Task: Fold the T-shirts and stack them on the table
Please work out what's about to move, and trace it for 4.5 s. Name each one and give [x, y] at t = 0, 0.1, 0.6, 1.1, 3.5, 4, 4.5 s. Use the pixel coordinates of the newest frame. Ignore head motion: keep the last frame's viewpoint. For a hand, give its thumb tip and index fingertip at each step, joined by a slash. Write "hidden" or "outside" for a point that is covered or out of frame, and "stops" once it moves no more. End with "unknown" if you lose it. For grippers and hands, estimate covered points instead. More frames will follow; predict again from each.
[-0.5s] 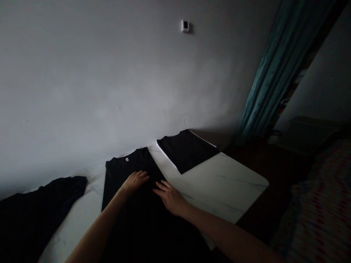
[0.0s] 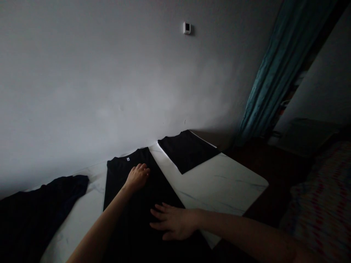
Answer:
black T-shirt with white neck label: [145, 212] [145, 211] [145, 209] [145, 209] [133, 178] stops
left hand: [145, 175]/[148, 174] [143, 175]/[148, 171] [135, 172]/[141, 169] [144, 174]/[146, 175] [108, 157]/[110, 159] [110, 162]/[108, 163] [110, 163]/[104, 162]
right hand: [161, 234]/[149, 227] [156, 217]/[148, 219] [152, 176]/[146, 176] [147, 184]/[146, 176] [142, 146]/[143, 145] [145, 148]/[147, 147] [144, 151]/[147, 146]

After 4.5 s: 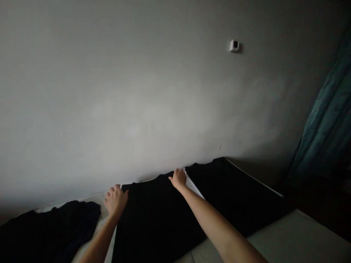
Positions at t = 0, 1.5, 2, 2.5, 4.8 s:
black T-shirt with white neck label: [156, 221] outside outside outside [266, 244]
right hand: [169, 178]/[173, 172] [217, 245]/[217, 241] [192, 204]/[192, 204] [192, 206]/[191, 201] [274, 246]/[261, 227]

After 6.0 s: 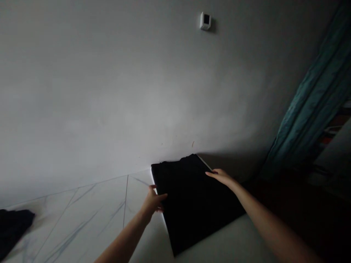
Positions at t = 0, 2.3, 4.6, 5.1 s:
black T-shirt with white neck label: [193, 201] [182, 221] stops
right hand: [206, 173]/[209, 177] outside outside outside

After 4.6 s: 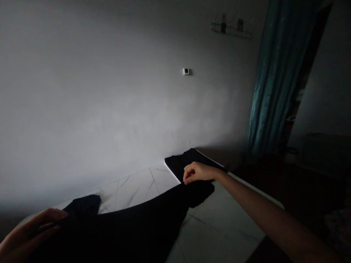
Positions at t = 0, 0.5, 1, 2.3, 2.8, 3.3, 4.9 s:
black short-sleeved T-shirt: [129, 235] [135, 235] [130, 248] [113, 155] [127, 183] [137, 203] [137, 219]
right hand: [184, 184]/[185, 183] [177, 176]/[176, 180] [174, 179]/[178, 178] [155, 86]/[158, 86] unknown

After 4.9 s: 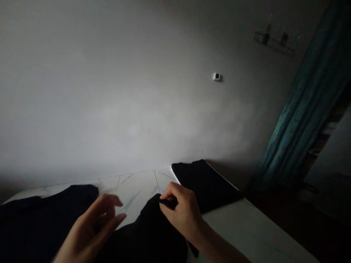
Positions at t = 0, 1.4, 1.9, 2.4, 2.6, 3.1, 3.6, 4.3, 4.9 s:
black short-sleeved T-shirt: [148, 240] [143, 238] [123, 257] [138, 239] [137, 241] [140, 240] [141, 240] [140, 242] [146, 246]
right hand: [164, 200]/[163, 202] [149, 205]/[148, 203] [127, 238]/[117, 223] [156, 197]/[141, 196] [150, 204]/[139, 199] [152, 197]/[147, 199] [151, 197]/[149, 201] [145, 204]/[145, 206] [142, 205]/[141, 207]

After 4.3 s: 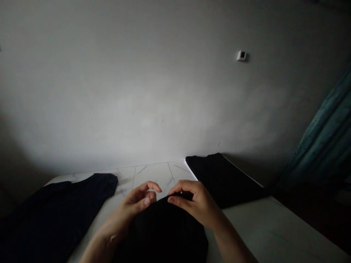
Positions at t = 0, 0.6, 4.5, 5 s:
black short-sleeved T-shirt: [165, 235] [170, 239] [155, 195] [158, 199]
left hand: [154, 197]/[158, 194] [160, 196]/[165, 192] unknown
right hand: [167, 197]/[167, 199] [163, 197]/[161, 199] [243, 100]/[241, 103] [182, 165]/[181, 166]

